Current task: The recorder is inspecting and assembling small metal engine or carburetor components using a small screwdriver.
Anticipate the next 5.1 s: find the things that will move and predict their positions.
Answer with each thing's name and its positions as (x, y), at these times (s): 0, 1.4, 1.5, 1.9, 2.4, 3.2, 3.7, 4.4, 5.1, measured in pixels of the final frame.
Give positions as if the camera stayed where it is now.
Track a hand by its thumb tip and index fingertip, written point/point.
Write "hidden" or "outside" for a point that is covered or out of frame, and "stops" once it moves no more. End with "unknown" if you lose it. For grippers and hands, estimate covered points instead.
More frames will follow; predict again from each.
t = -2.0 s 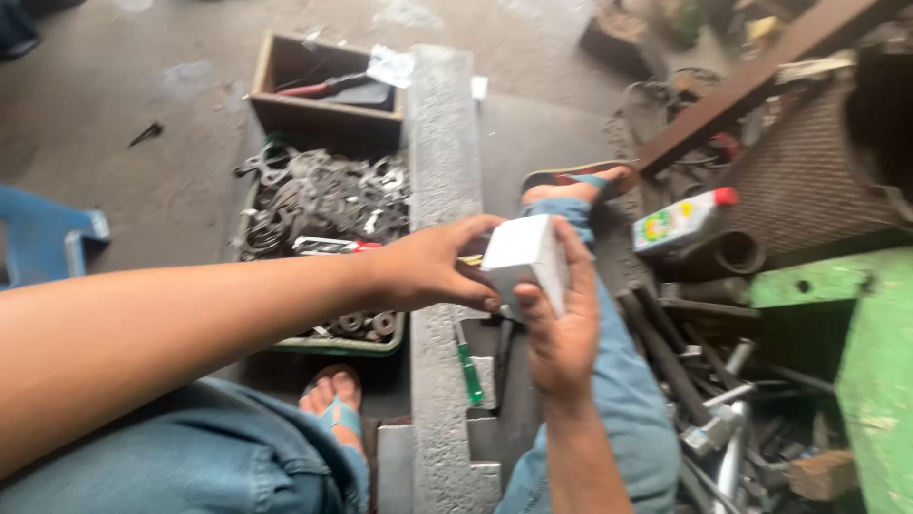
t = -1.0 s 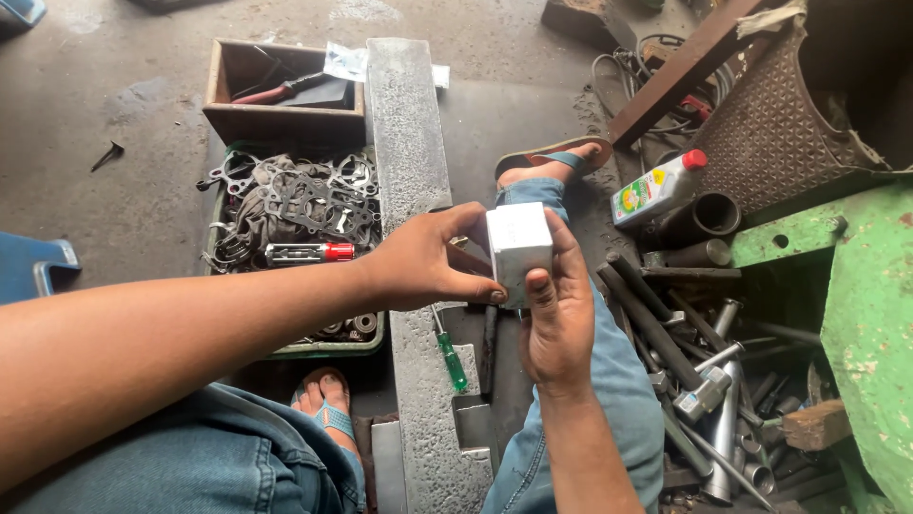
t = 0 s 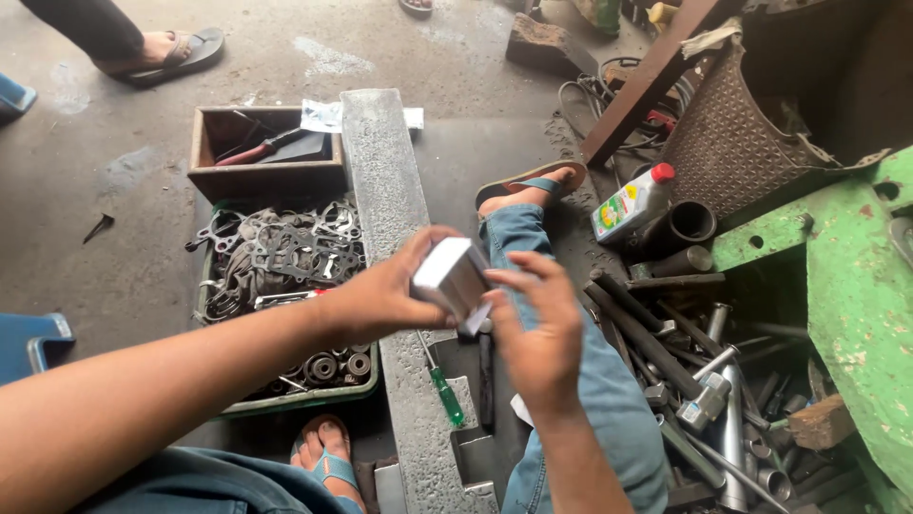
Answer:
white cardboard box lid: (522, 410) (522, 410) (522, 410) (491, 404) (492, 418) (501, 284) (452, 283) (435, 299) (441, 312)
white cardboard box tray: (451, 278) (420, 284) (417, 289) (428, 281) (421, 285) (428, 302) (410, 284) (409, 291) (409, 299)
brown paper wrapper: hidden (500, 310) (489, 329) hidden hidden hidden (508, 299) (482, 312) (488, 308)
left hand: (450, 325)/(461, 244) (423, 311)/(411, 259) (421, 314)/(410, 259) (428, 308)/(415, 255) (419, 312)/(415, 264) (420, 327)/(425, 272) (419, 318)/(425, 262) (404, 314)/(428, 252) (408, 324)/(426, 276)
right hand: (503, 290)/(505, 270) (477, 308)/(488, 307) (476, 323)/(478, 322) (505, 386)/(499, 373) (502, 392)/(500, 374) (554, 275)/(545, 268) (498, 281)/(482, 275) (469, 291)/(459, 280) (468, 294)/(461, 288)

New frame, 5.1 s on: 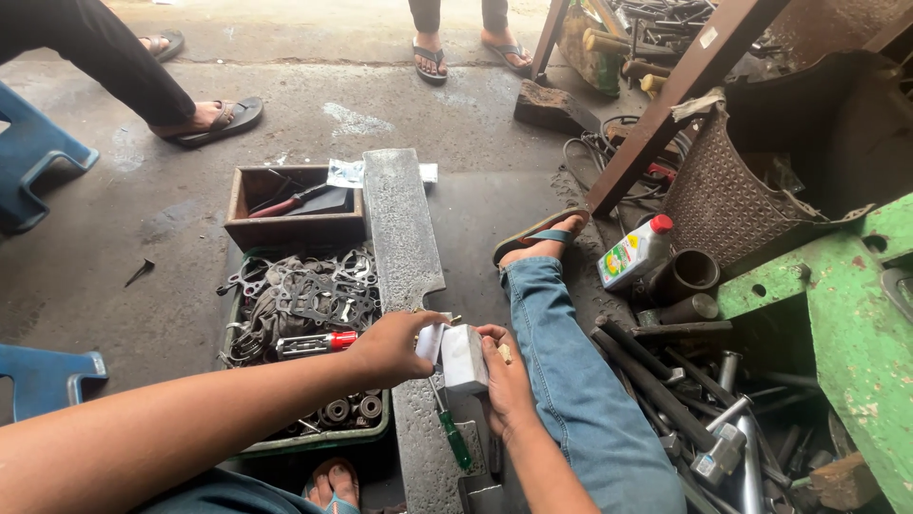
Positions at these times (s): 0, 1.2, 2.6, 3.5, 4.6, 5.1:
white cardboard box lid: (464, 358) (477, 343) (478, 345) (460, 337) outside hidden
brown paper wrapper: (505, 353) (513, 355) (515, 359) (478, 368) hidden (617, 368)
left hand: (428, 368)/(445, 321) (445, 366)/(455, 324) (444, 298)/(458, 346) (474, 321)/(478, 339) (530, 368)/(518, 364) (545, 354)/(545, 331)
right hand: (486, 338)/(479, 332) (491, 361)/(487, 308) (511, 370)/(488, 309) (429, 379)/(480, 304) outside (616, 378)/(614, 353)

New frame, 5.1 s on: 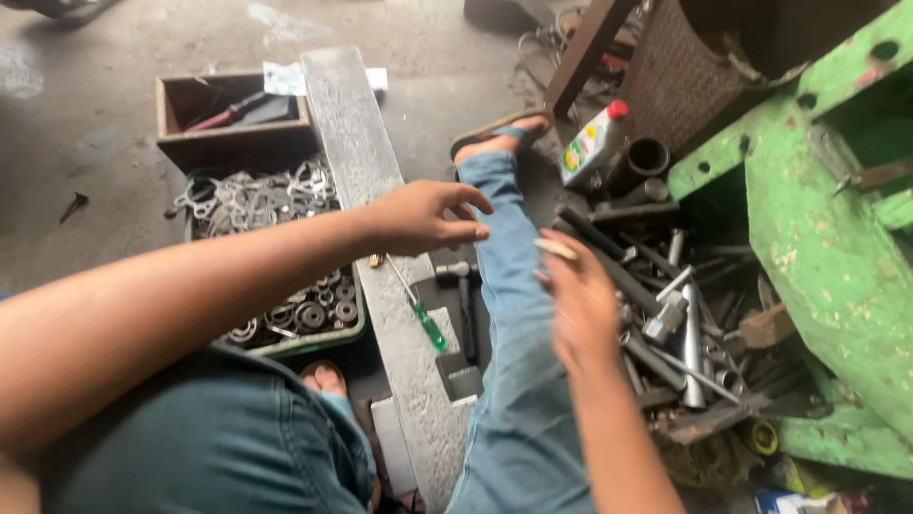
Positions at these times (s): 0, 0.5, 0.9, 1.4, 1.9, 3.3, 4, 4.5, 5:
brown paper wrapper: (555, 248) (412, 215) (428, 223) (429, 223) (411, 226) (412, 239) (410, 226) (409, 242) (417, 247)
bundle of thin metal strips: hidden hidden hidden hidden hidden (417, 240) (425, 214) (413, 215) (414, 229)
left hand: (485, 234)/(486, 217) (408, 229)/(400, 223) (420, 239)/(413, 232) (417, 228)/(424, 238) (417, 237)/(406, 236) (401, 256)/(401, 236) (410, 226)/(411, 215) (397, 222)/(403, 217) (417, 237)/(415, 227)
right hand: (553, 257)/(552, 236) (429, 213)/(426, 204) (443, 222)/(446, 223) (449, 229)/(451, 229) (433, 228)/(429, 206) (427, 232)/(425, 235) (427, 237)/(421, 231) (419, 242)/(418, 242) (435, 235)/(425, 235)

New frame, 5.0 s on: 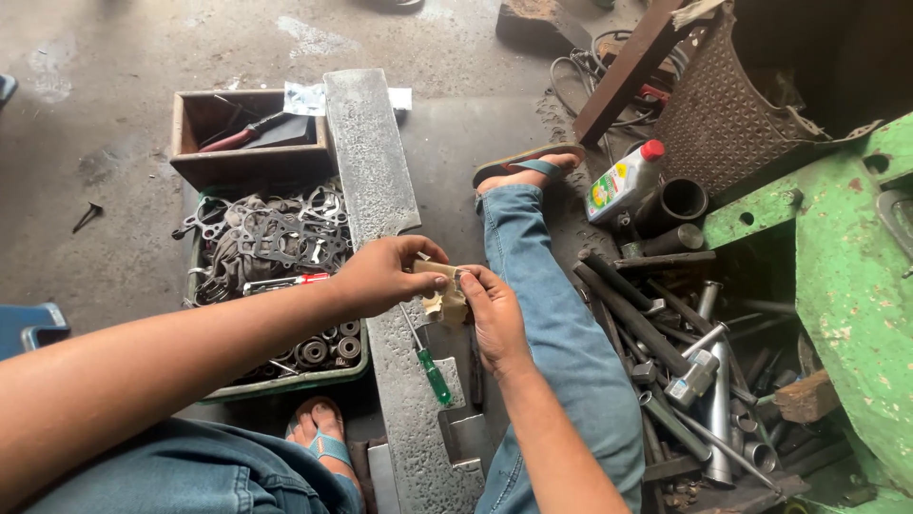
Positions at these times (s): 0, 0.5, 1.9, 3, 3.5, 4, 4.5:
left hand: (442, 282)/(441, 268) (431, 259)/(428, 260) (427, 257)/(412, 257) (342, 297)/(368, 265) (455, 246)/(477, 188) (536, 296)/(541, 231) (439, 293)/(428, 269)
right hand: (462, 278)/(451, 275) (479, 270)/(471, 267) (464, 271)/(461, 275) (457, 278)/(452, 282) (460, 287)/(456, 290) (463, 281)/(457, 281) (462, 270)/(456, 277)

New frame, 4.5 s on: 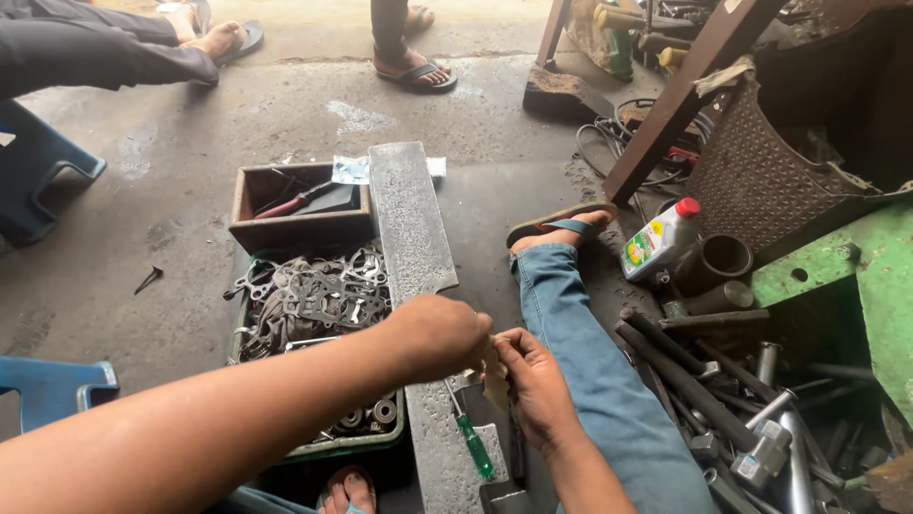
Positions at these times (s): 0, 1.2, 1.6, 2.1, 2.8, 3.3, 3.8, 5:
brown paper wrapper: (494, 371) (409, 271) (441, 207) stops
bundle of thin metal strips: hidden (525, 326) (475, 355) (437, 316) (428, 397) (429, 420) stops
single thin metal strip: hidden hidden hidden hidden (482, 357) (494, 355) (513, 351) (499, 358)
left hand: (478, 365)/(466, 340) (396, 252)/(391, 260) (480, 313)/(472, 297) (454, 334)/(463, 339) (421, 407)/(426, 417) (425, 417)/(442, 407) (448, 358)/(447, 360) (465, 359)/(457, 365)
right hand: (500, 342)/(494, 348) (553, 336)/(548, 339) (514, 351)/(514, 355) (477, 392)/(479, 376) (501, 359)/(498, 356) (516, 357)/(505, 351) (518, 367)/(516, 353) (481, 361)/(483, 366)

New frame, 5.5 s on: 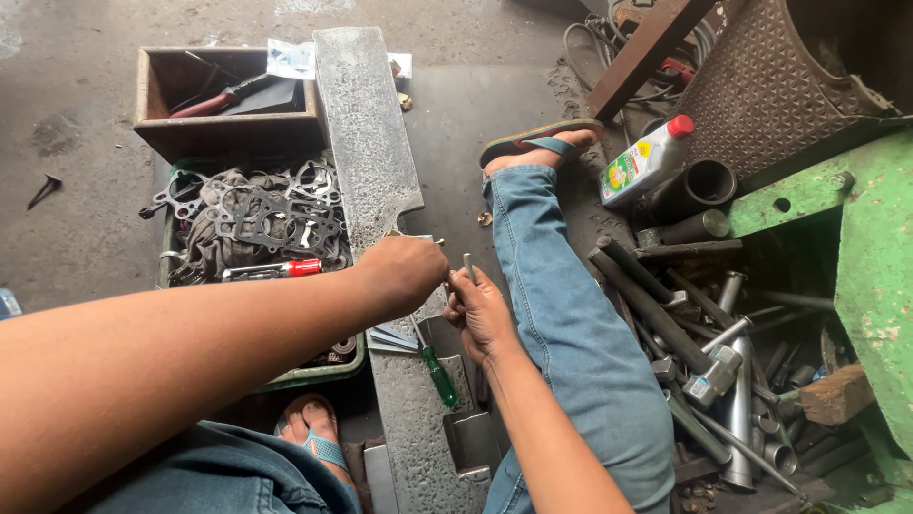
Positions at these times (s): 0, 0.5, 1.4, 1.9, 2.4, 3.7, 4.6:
single thin metal strip: (468, 268) (488, 259) (418, 309) (419, 309) (418, 310) stops
small ball-peen hammer: (482, 378) (482, 378) (473, 305) (483, 314) (473, 299) (466, 308) (476, 304)
left hand: (423, 280)/(434, 283) (433, 266)/(423, 266) (409, 260)/(393, 271) (415, 269)/(398, 276) (416, 269)/(398, 276) (403, 276)/(388, 281) (394, 273)/(385, 283)
right hand: (451, 273)/(456, 281) (480, 262)/(481, 281) (472, 301)/(484, 304) (480, 326)/(492, 317) (470, 310)/(467, 303) (450, 321)/(465, 309) (471, 314)/(482, 306)

